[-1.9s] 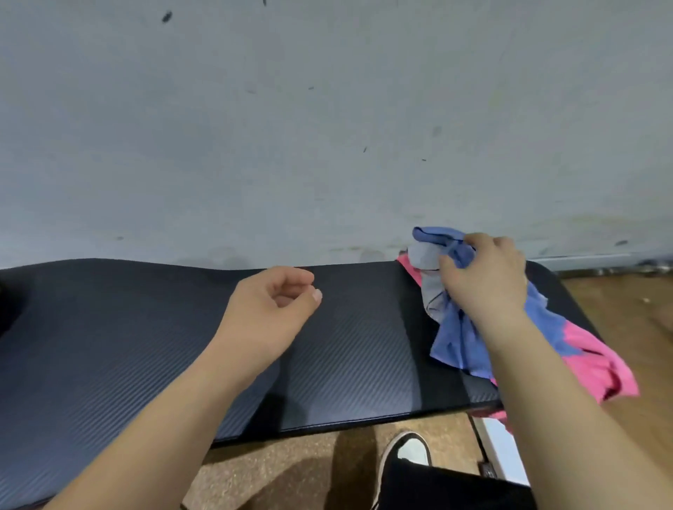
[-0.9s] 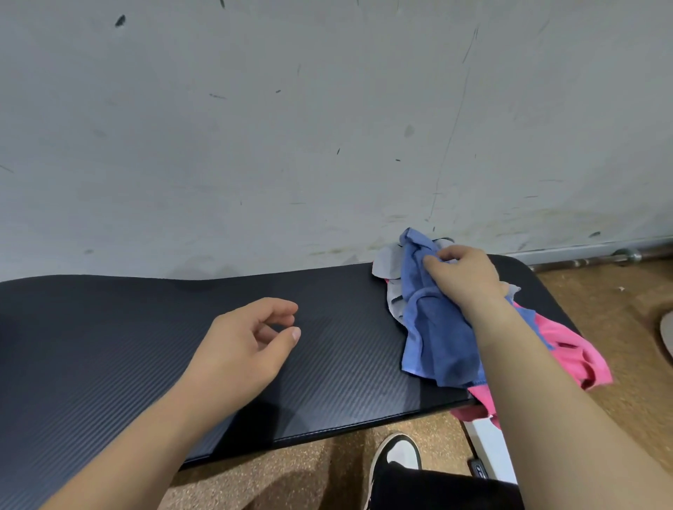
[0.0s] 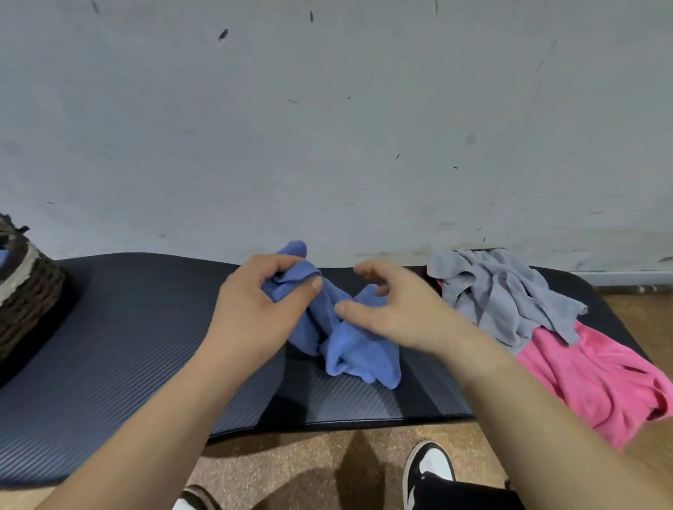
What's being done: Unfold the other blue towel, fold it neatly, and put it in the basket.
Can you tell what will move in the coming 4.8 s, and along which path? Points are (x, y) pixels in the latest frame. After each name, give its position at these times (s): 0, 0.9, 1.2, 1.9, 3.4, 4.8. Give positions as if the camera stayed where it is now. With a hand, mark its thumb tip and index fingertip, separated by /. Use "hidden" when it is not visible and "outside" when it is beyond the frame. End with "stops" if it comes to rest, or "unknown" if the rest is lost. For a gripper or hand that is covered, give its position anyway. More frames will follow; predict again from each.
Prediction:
blue towel: (328, 318) (271, 313) (235, 332) (211, 328) (247, 366) (297, 338)
left hand: (313, 281)/(311, 270) (184, 259)/(196, 275) (192, 271)/(209, 279) (166, 288)/(119, 311) outside (127, 372)/(103, 387)
right hand: (338, 306)/(351, 271) (315, 295)/(317, 270) (254, 313)/(240, 291) (232, 316)/(251, 314) (360, 215)/(366, 233) (180, 382)/(204, 332)

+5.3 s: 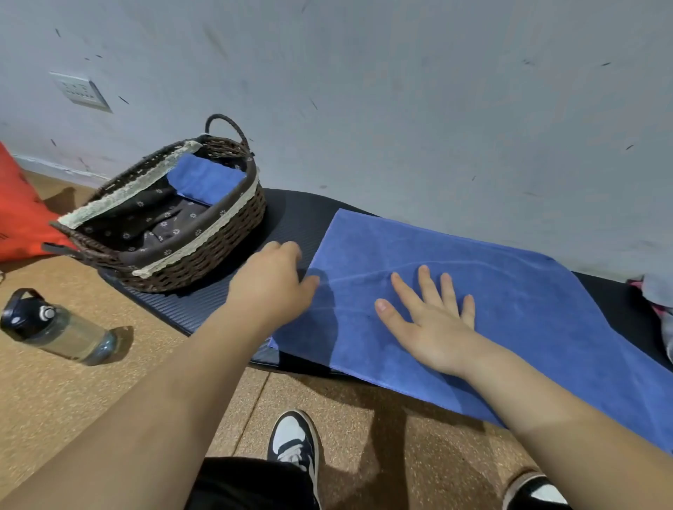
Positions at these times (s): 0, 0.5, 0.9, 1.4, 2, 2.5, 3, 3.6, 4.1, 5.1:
blue towel: (484, 315) (469, 304) (442, 315) (426, 292) (407, 286) (404, 294) (502, 332) (450, 316) (449, 313) (511, 299)
left hand: (317, 274)/(296, 259) (375, 313)/(354, 258) (417, 307)/(399, 250) (554, 315)/(566, 268) (494, 262)/(503, 250) (501, 332)/(506, 334) (608, 256)/(612, 259) (573, 360)/(537, 297) (587, 347)/(538, 289) (657, 312)/(657, 317)
right hand: (377, 304)/(392, 273) (386, 317)/(417, 279) (481, 302)/(496, 265) (600, 327)/(615, 334) (543, 318)/(554, 333) (525, 359)/(560, 366) (668, 373)/outside (631, 361)/(625, 355) outside/(672, 315) outside

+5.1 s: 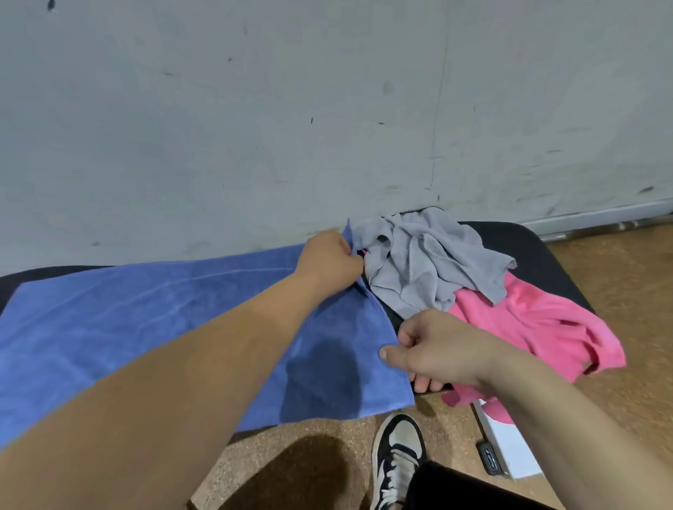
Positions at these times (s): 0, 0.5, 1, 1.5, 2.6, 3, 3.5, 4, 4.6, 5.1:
blue towel: (189, 315) (300, 350) (139, 347) (114, 394) (185, 372) (184, 369) (176, 370) (175, 371) (155, 374) (159, 371)
left hand: (350, 260)/(347, 265) (379, 198)/(370, 214) (145, 234)/(145, 249) (46, 293)/(46, 301) (97, 366)/(84, 351) (89, 363)/(70, 353) (74, 360)/(61, 371) (76, 390)/(61, 385) (26, 391)/(11, 409) (37, 413)/(16, 414)
right hand: (384, 352)/(407, 357) (421, 299)/(458, 323) (78, 377)/(130, 387) (55, 367)/(81, 366) (141, 270)/(149, 257) (146, 269)/(151, 262) (139, 258)/(135, 264) (141, 266)/(140, 263) (123, 247)/(127, 252) (122, 255)/(147, 263)

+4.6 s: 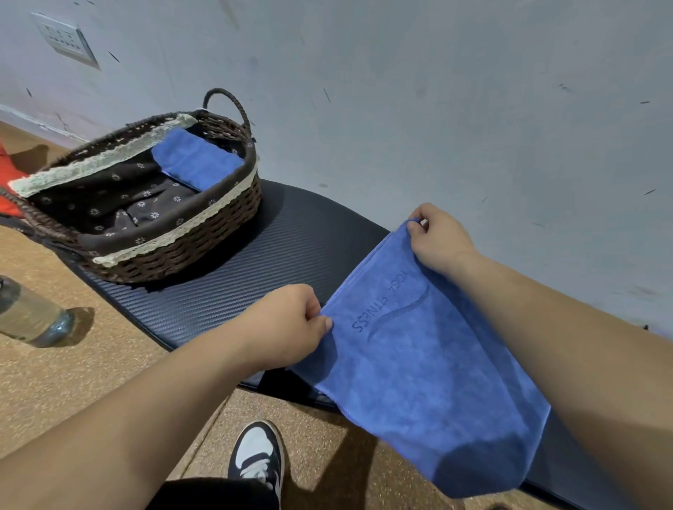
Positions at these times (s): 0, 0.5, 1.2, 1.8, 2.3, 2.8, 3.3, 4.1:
blue towel: (421, 363) (418, 360) (439, 362) (454, 355) (487, 373) (493, 372) (497, 376) (504, 393)
left hand: (330, 314)/(314, 322) (323, 336)/(299, 323) (338, 272)/(337, 258) (381, 275)/(377, 270) (471, 485)/(451, 397) (431, 438)/(433, 424) (409, 421)/(414, 416) (418, 299)/(417, 308)
right hand: (416, 222)/(412, 227) (411, 228)/(417, 244) (502, 294)/(510, 300) (531, 289)/(531, 291) (551, 412)/(573, 422) (510, 490)/(498, 392) (623, 477)/(586, 475) (614, 368)/(614, 389)

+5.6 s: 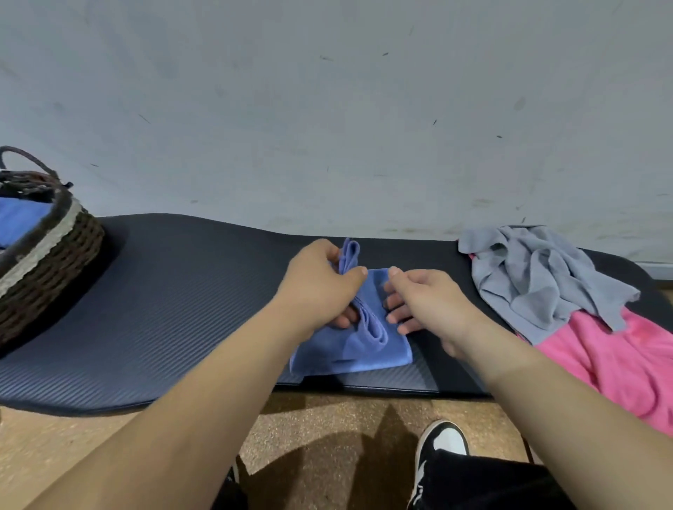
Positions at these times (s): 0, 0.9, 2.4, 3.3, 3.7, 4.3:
blue towel: (360, 328) (341, 316) (335, 301) (90, 284) outside (22, 254)
left hand: (360, 265)/(345, 266) (327, 298)/(307, 289) (348, 310)/(331, 231) outside outside outside
right hand: (389, 269)/(384, 297) (341, 357)/(350, 282) (361, 271)/(371, 249) (123, 294)/(133, 303) outside outside/(5, 227)

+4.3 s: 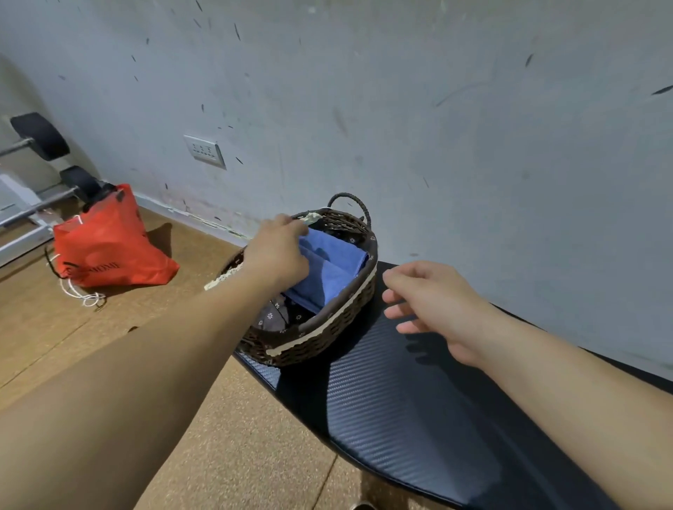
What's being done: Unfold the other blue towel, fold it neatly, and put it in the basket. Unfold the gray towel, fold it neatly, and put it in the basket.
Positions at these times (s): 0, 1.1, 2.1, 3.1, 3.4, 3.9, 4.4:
blue towel: (321, 280) (287, 276) stops
left hand: (294, 256)/(304, 240) (411, 272)/(396, 250) outside outside (649, 454)/(625, 480) (561, 460)/(552, 433) (551, 439)/(561, 442)
right hand: (386, 271)/(382, 279) (498, 298)/(481, 312) outside outside (620, 468)/(601, 422) outside outside

